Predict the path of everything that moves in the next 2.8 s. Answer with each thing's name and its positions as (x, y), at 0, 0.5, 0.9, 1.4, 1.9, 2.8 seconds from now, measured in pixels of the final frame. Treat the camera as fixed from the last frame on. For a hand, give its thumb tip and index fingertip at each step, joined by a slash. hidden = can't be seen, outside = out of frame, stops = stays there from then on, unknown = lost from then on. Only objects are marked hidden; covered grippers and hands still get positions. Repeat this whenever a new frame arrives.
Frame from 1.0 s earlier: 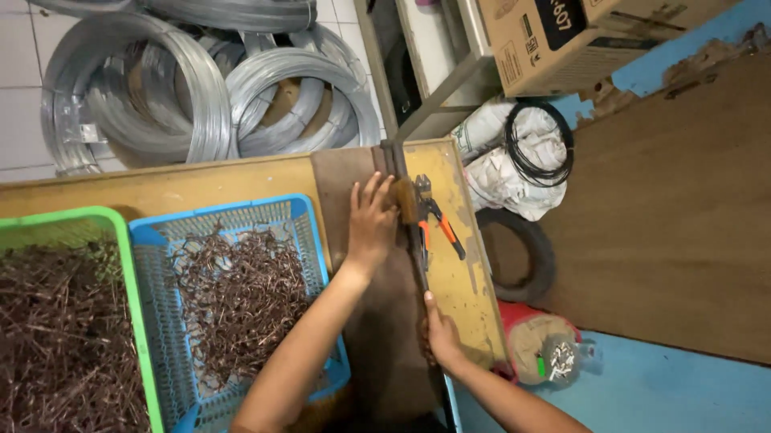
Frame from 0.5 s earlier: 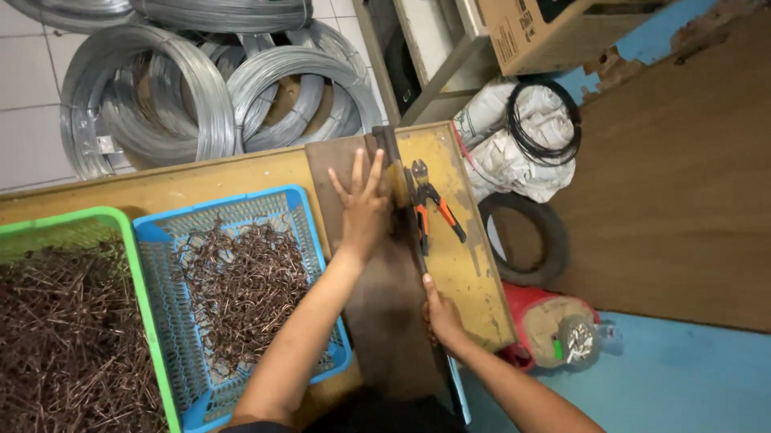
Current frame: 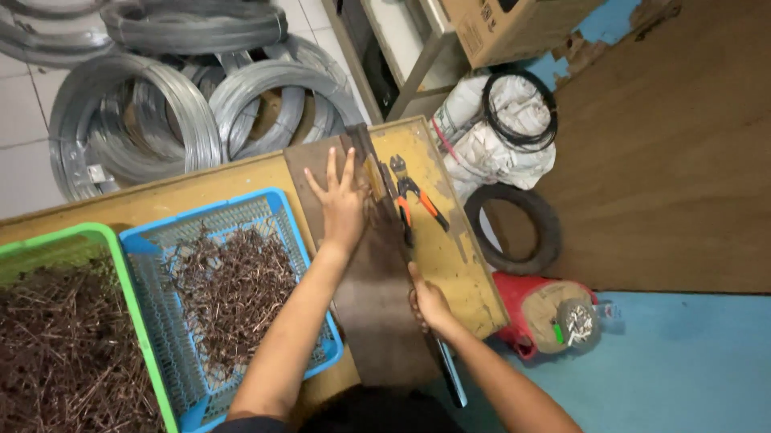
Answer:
cutter lever with chrome handle: (413, 272) (416, 284) (434, 276) (440, 278) (415, 279) (397, 295)
small bunch of copper wire pieces: (372, 202) (370, 211) (371, 212) (378, 217) (310, 285) (291, 333)
left hand: (371, 194)/(369, 191) (371, 200)/(372, 197) (371, 205)/(370, 202) (371, 221)/(372, 217) (317, 291)/(317, 287) (284, 355)/(279, 342)
right hand: (412, 262)/(412, 309) (413, 279)/(411, 300) (433, 262)/(432, 274) (432, 258)/(434, 275) (415, 280)/(418, 283) (306, 326)/(306, 315)

